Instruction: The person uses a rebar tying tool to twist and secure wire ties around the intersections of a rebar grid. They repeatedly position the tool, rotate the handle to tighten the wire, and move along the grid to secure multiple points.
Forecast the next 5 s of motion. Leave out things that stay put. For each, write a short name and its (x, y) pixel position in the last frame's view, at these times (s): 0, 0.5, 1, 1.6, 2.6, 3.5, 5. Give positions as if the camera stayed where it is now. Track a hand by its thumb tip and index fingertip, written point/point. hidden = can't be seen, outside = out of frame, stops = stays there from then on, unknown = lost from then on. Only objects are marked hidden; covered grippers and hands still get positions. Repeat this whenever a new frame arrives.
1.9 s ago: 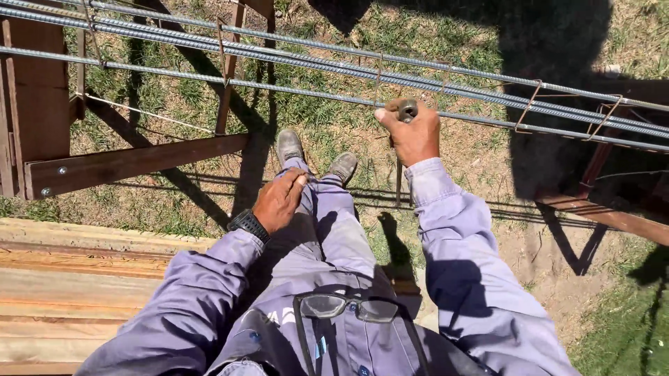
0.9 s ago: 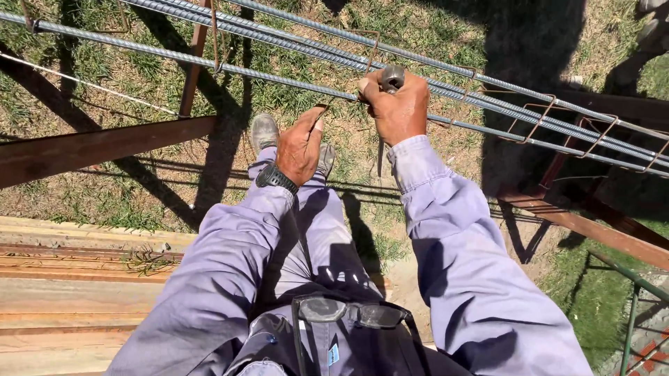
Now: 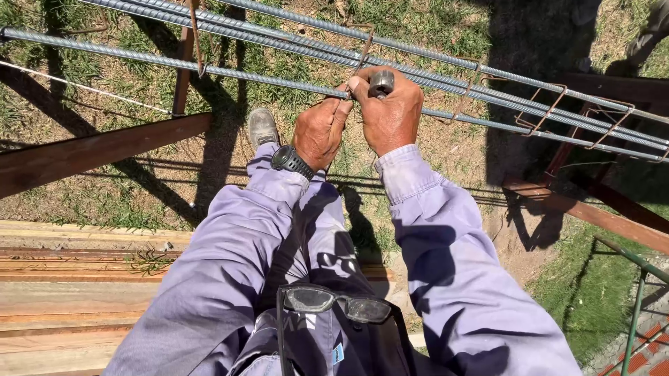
long-handled steel tying pincers: (380, 104) (380, 113) (373, 137) (380, 142) (368, 148) (350, 152) (363, 133)
bunch of thin tie wire: (337, 108) (336, 105) (338, 107) (344, 109) (341, 110) (340, 111) (331, 131)
left hand: (347, 106)/(346, 105) (344, 104)/(337, 116) (349, 101)/(335, 114) (347, 106)/(338, 99) (346, 111)/(334, 112) (349, 103)/(335, 115) (339, 136)/(323, 104)
right hand: (355, 80)/(357, 83) (366, 75)/(366, 66) (345, 123)/(350, 123) (363, 118)/(373, 107) (359, 106)/(349, 92) (346, 114)/(357, 81) (342, 103)/(355, 100)

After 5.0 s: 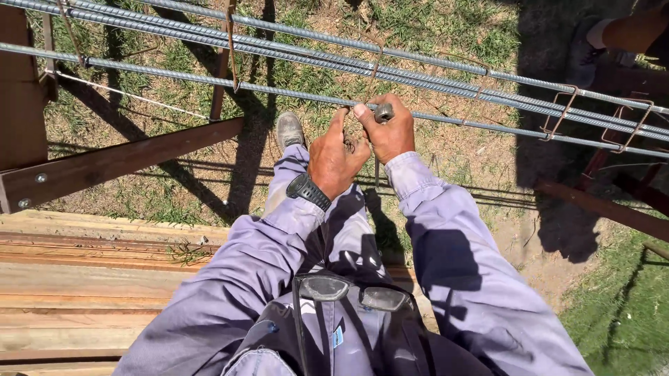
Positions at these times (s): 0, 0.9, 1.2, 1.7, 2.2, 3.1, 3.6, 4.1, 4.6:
long-handled steel tying pincers: (380, 134) (370, 129) (352, 119) (367, 126) (385, 142) (360, 194) (355, 190) (345, 176) (347, 198)
bunch of thin tie wire: (350, 133) (352, 118) (346, 118) (337, 117) (344, 133) (332, 139) (328, 140) hidden hidden
left hand: (357, 137)/(343, 108) (361, 129)/(344, 120) (356, 116)/(345, 121) (341, 116)/(332, 125) (353, 121)/(357, 116) (356, 126)/(352, 126) (351, 124)/(348, 123) (379, 161)/(343, 152) (380, 157)/(369, 168)
right hand: (361, 106)/(374, 103) (353, 98)/(361, 96) (339, 93)/(344, 91) (350, 108)/(359, 104) (363, 115)/(375, 105) (360, 223)/(353, 195) (352, 208)/(340, 198) (346, 220)/(348, 203) (315, 240)/(316, 243)

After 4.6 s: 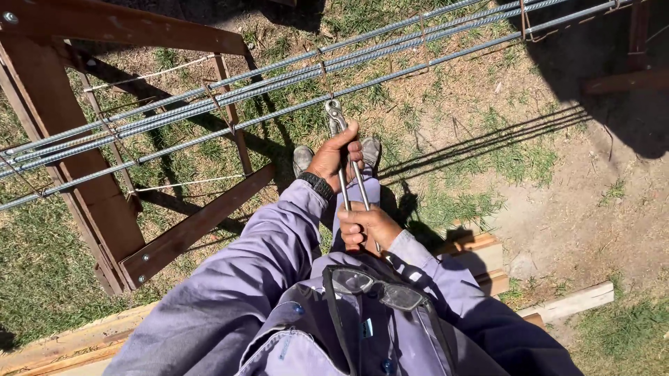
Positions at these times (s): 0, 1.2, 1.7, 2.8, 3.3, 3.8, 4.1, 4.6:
long-handled steel tying pincers: (349, 169) (351, 167) (355, 156) (358, 164) (380, 178) (483, 170) (467, 129) (494, 153)
bunch of thin tie wire: hidden hidden hidden (356, 158) (331, 137) (370, 134) (384, 144) (372, 148)
left hand: (357, 122)/(354, 137) (364, 136)/(359, 152) (377, 137)/(336, 143) (371, 139)/(366, 142) (344, 149)/(343, 158) (370, 138)/(364, 169) (373, 151)/(370, 179) (375, 126)/(378, 167)
right hand: (340, 215)/(343, 218) (338, 225)/(350, 217) (369, 210)/(372, 209) (369, 221)/(378, 214) (382, 230)/(393, 227) (445, 164)/(428, 161) (427, 126)/(420, 119) (453, 145)/(441, 138)

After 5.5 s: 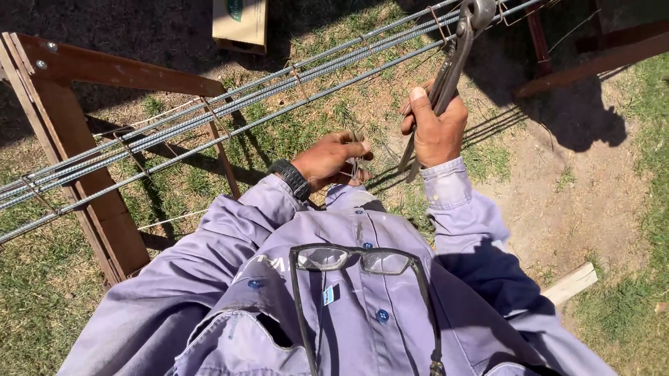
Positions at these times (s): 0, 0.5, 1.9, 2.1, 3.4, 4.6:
long-handled steel tying pincers: (441, 92) (451, 100) (469, 47) (460, 66) (400, 66) (405, 60)
bunch of thin tie wire: (356, 155) (385, 146) (422, 98) (386, 125) (370, 92) (378, 82)
left hand: (373, 149)/(371, 147) (383, 154)/(385, 159) (421, 100)/(424, 101) (390, 126)/(387, 126) (373, 91)/(374, 91) (380, 81)/(378, 90)
right hand: (416, 89)/(415, 93) (429, 95)/(428, 100) (457, 49)/(438, 58) (451, 62)/(438, 71) (382, 70)/(383, 66) (389, 58)/(387, 59)

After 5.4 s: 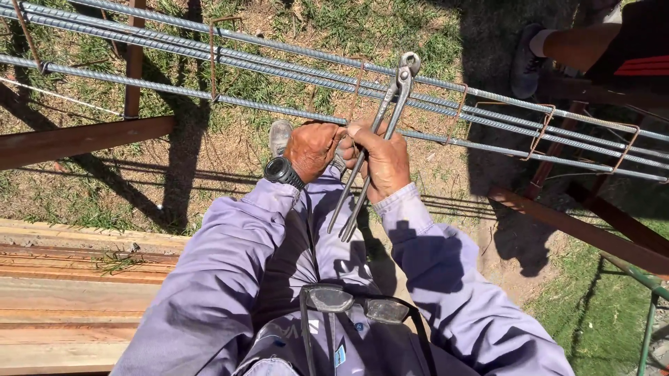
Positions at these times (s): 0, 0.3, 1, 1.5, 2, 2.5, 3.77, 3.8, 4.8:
long-handled steel tying pincers: (380, 136) (358, 144) (384, 137) (375, 134) (375, 125) (374, 125) (377, 135) (377, 136) (371, 131)
right hand: (351, 127)/(353, 125) (351, 144)/(360, 139) (366, 147)/(376, 126) (359, 147)/(360, 149) (358, 126)/(355, 123) (358, 129)/(357, 124) (359, 118)/(354, 116) (358, 120)/(354, 116) (341, 130)/(351, 127)

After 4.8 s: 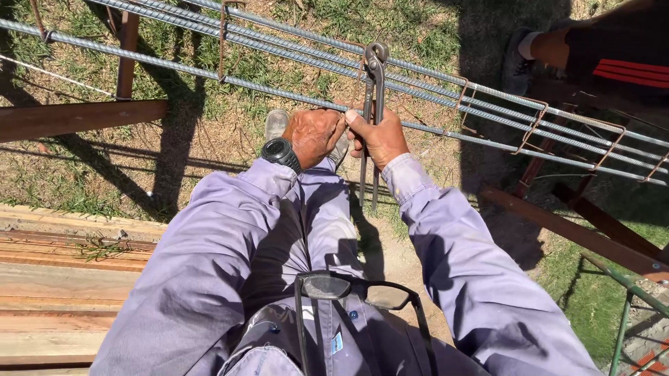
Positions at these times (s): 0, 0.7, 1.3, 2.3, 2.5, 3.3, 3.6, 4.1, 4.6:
long-handled steel tying pincers: (373, 117) (365, 117) (373, 119) (357, 194) (354, 190) (340, 179) (338, 182) (336, 195) (333, 174)
bunch of thin tie wire: (344, 121) (346, 138) (350, 125) (340, 131) (340, 130) hidden hidden hidden hidden
left hand: (345, 122)/(332, 126) (343, 141)/(351, 140) (343, 137)/(350, 141) (346, 135)/(341, 147) (348, 134)/(344, 146) (380, 167)/(334, 152) (375, 157)/(335, 154) (367, 153)/(353, 168) (350, 169)/(337, 166)
right hand: (344, 114)/(353, 112) (343, 110)/(356, 118) (354, 113)/(358, 107) (362, 220)/(351, 193) (355, 216)/(346, 191) (335, 219)/(333, 213) (337, 237)/(348, 210) (301, 242)/(304, 248) (332, 233)/(325, 228)

